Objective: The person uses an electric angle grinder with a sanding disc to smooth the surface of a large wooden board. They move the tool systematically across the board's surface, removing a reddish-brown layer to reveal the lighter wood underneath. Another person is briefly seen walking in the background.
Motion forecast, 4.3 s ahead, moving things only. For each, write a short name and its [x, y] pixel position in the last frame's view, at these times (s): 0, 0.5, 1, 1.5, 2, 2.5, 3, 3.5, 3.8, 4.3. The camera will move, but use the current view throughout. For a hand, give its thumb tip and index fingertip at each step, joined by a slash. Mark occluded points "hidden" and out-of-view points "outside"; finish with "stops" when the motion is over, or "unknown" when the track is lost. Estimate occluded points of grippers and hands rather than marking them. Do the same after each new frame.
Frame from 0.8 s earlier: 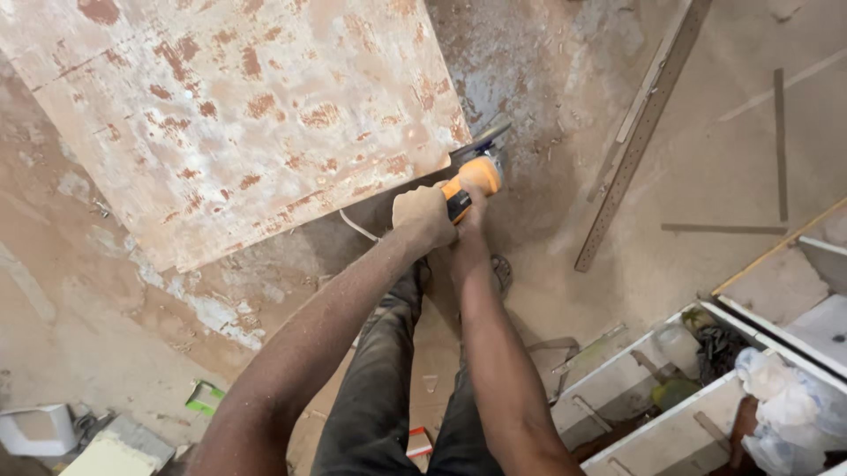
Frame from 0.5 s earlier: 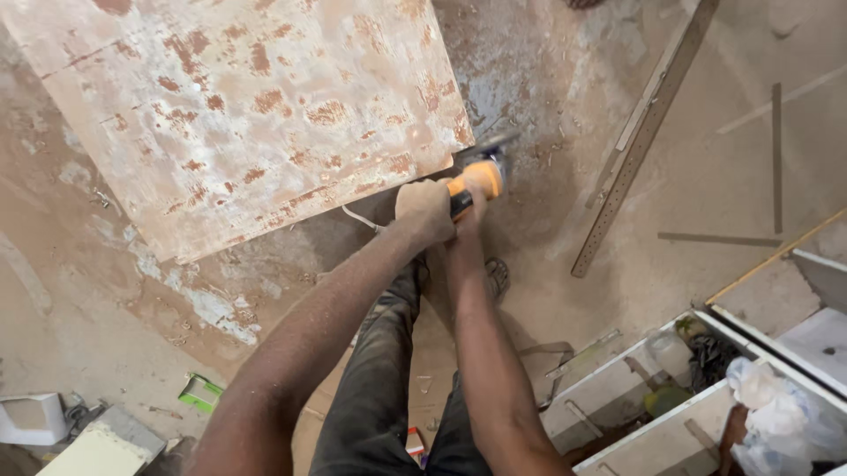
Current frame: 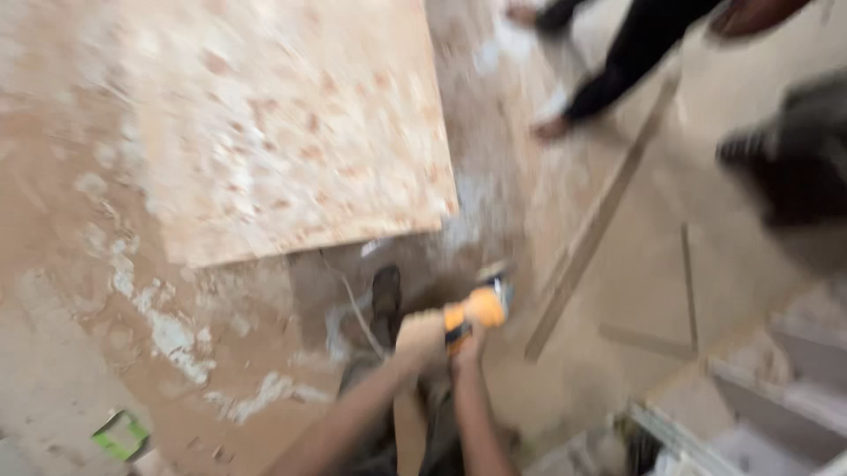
orange angle grinder: [476, 311] [355, 323] [4, 298] outside outside outside outside outside outside outside
left hand: [447, 345]/[442, 332] [339, 400]/[318, 374] outside outside outside outside outside outside outside outside
right hand: [474, 313]/[466, 303] [342, 328]/[339, 329] outside/[12, 311] outside outside outside outside outside outside outside

